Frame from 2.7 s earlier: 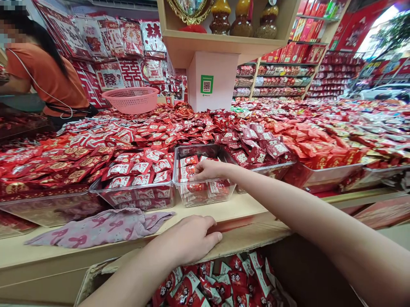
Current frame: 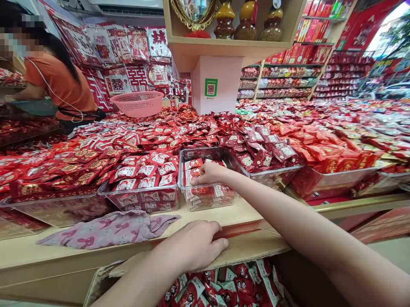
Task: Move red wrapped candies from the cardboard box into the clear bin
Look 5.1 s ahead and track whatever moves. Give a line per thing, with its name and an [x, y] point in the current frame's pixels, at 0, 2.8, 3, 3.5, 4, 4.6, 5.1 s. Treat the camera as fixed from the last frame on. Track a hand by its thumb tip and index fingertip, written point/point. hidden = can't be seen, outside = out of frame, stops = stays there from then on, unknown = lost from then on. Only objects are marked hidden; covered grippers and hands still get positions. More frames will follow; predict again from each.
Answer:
red and white wrapped candy: hidden hidden [231, 215] [224, 219] [223, 161] hidden hidden
left hand: [227, 241]/[224, 238] [220, 214]/[228, 226] [231, 222]/[234, 205] [224, 209]/[228, 219] [238, 236]/[239, 236] [235, 238]/[238, 238] [233, 239]/[237, 238]

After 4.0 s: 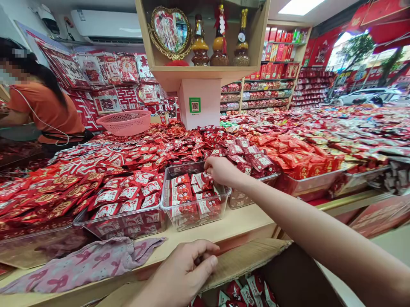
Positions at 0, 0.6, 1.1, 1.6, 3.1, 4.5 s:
red and white wrapped candy: hidden hidden hidden hidden [204, 235] [192, 189]
left hand: [218, 258]/[222, 256] [215, 260]/[221, 259] [214, 262]/[221, 259] [214, 255]/[217, 257] [203, 228]/[200, 220] [211, 258]/[214, 256]
right hand: [211, 171]/[207, 170] [206, 186]/[203, 185] unknown

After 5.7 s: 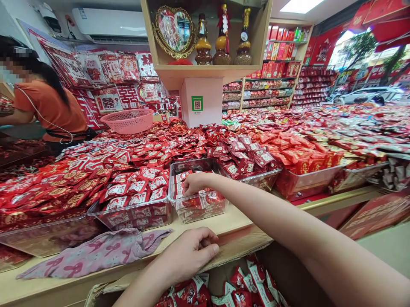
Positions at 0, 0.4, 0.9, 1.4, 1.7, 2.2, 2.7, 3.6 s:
red and white wrapped candy: hidden hidden hidden hidden [209, 220] [206, 215] [212, 231] [199, 180]
left hand: [219, 248]/[220, 247] [216, 246]/[218, 246] [217, 244]/[218, 245] [217, 234]/[217, 236] [200, 212]/[212, 211] [216, 221]/[214, 215] [209, 218]/[209, 215] [203, 215]/[204, 223]
right hand: [185, 202]/[187, 196] [188, 188]/[194, 188] outside outside [209, 191]/[200, 192] [211, 196]/[213, 205] [210, 231]/[214, 226] [207, 188]/[202, 179]

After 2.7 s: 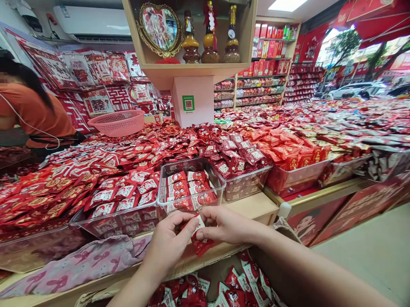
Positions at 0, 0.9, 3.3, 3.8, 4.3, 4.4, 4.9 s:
red and white wrapped candy: [201, 235] [190, 182] hidden hidden hidden hidden hidden
red and white wrapped candy: hidden hidden hidden [196, 236] [195, 233] [192, 226] [194, 216]
left hand: [198, 221]/[199, 218] [191, 219]/[193, 227] [201, 230]/[205, 232] [194, 216]/[193, 228] [190, 214]/[192, 225] [187, 210]/[192, 218] [197, 219]/[192, 203]
right hand: [198, 235]/[203, 230] [198, 189]/[193, 181] unknown

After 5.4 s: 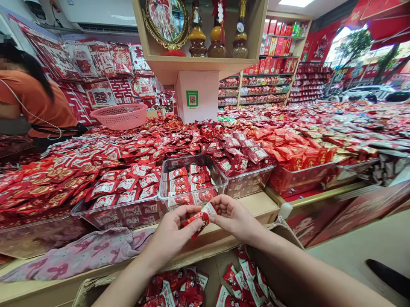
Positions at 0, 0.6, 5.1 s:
red and white wrapped candy: [201, 218] [204, 176] hidden
left hand: [203, 221]/[203, 209] [210, 235]/[209, 233] [187, 205]/[202, 224]
right hand: [207, 218]/[209, 208] [200, 183]/[203, 170] outside

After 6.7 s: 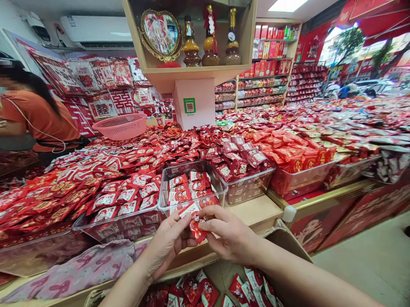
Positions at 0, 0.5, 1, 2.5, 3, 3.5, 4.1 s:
red and white wrapped candy: [195, 222] [199, 226] [196, 181] hidden hidden hidden hidden
red and white wrapped candy: hidden hidden hidden hidden hidden [198, 249] [201, 229]
left hand: [193, 215]/[198, 214] [205, 230]/[203, 217] [204, 227]/[209, 230] [208, 244]/[211, 244] [211, 245]/[212, 244] [179, 216]/[205, 235] [190, 216]/[194, 229]
right hand: [212, 235]/[200, 234] [203, 228]/[204, 224] [199, 185]/[199, 179] outside outside [211, 271]/[215, 268] [203, 229]/[209, 231]

